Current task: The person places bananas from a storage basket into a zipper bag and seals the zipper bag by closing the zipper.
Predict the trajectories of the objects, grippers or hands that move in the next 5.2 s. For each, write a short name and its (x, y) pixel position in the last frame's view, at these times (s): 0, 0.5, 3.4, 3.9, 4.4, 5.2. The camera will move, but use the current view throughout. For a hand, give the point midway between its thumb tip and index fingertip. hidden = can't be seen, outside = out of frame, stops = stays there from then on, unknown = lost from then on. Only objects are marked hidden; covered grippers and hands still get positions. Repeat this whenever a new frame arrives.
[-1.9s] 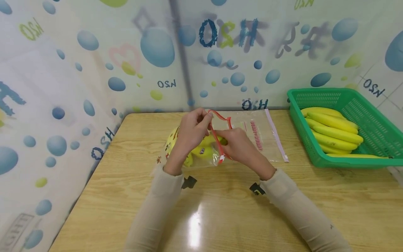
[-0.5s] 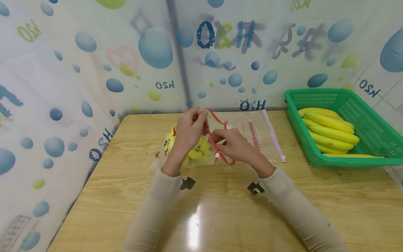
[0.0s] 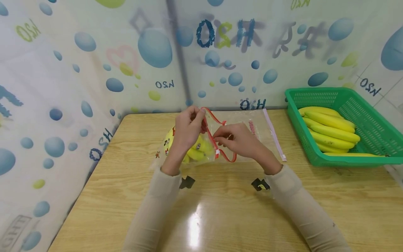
yellow banana: (332, 119) (332, 119) hidden hidden (331, 100) (330, 74)
right hand: (211, 141) (222, 135) unknown

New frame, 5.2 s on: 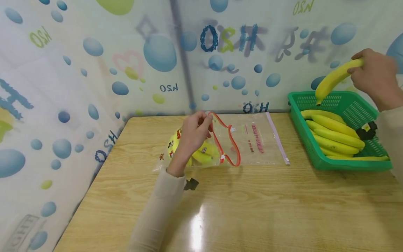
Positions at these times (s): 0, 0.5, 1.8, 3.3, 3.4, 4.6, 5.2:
yellow banana: (333, 77) (301, 73) (232, 117) (218, 126) (217, 127) (205, 139) hidden
right hand: (351, 62) (316, 58) (241, 110) (224, 131) (223, 133) (209, 140) (209, 147)

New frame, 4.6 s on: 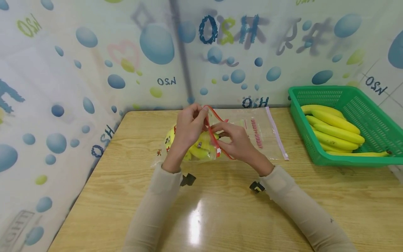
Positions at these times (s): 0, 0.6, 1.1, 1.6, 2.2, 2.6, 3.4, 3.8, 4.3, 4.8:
clear cartoon-print bag with red zipper: (195, 143) (196, 144) (195, 144) (194, 144) (198, 141) (210, 143) (234, 138) stops
left hand: (203, 113) (205, 114) (204, 114) (199, 111) (184, 103) (190, 107) (222, 124) (206, 119) (238, 96) (266, 103)
right hand: (208, 136) (208, 143) (216, 140) (210, 160) (214, 139) (232, 117) (256, 100) (259, 100) (263, 102) (263, 104)

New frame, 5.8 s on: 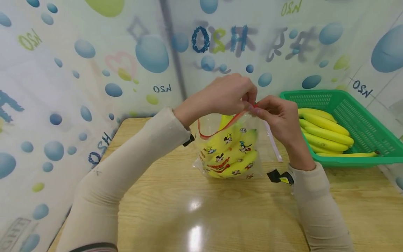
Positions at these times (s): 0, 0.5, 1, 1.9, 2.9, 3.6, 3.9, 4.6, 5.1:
clear cartoon-print bag with red zipper: (227, 142) (228, 142) (227, 144) (227, 145) (231, 146) (235, 146) (235, 146) (235, 144) (238, 148)
left hand: (248, 108) (242, 110) (236, 111) (241, 114) (237, 117) stops

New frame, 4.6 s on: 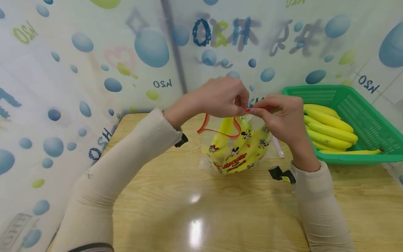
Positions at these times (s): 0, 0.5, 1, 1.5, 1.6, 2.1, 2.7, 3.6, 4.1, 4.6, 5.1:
clear cartoon-print bag with red zipper: (237, 141) (240, 146) (241, 146) (240, 148) (240, 148) (240, 149) (243, 148) (236, 145) stops
left hand: (239, 113) (239, 114) (237, 116) (232, 119) (231, 119) (230, 120) (230, 119) (226, 117) (225, 119) (227, 117) (220, 118)
right hand: (249, 109) (256, 108) (256, 108) (256, 109) (257, 109) (258, 109) (263, 108) (243, 121) (244, 119) (247, 118) (252, 117)

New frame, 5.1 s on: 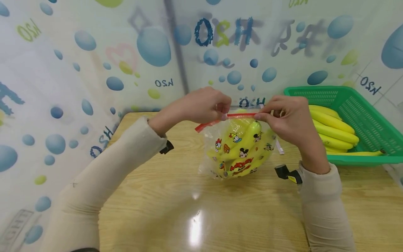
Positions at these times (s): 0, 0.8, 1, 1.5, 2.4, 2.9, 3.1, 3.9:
clear cartoon-print bag with red zipper: (238, 145) (238, 144) (240, 143) (243, 142) (248, 140) (250, 140) (249, 141) (243, 137)
left hand: (221, 118) (212, 117) (211, 115) (213, 116) (217, 113) (211, 116) (210, 115) (207, 104)
right hand: (254, 117) (258, 116) (260, 115) (262, 112) (271, 107) (274, 109) (272, 112) (270, 114)

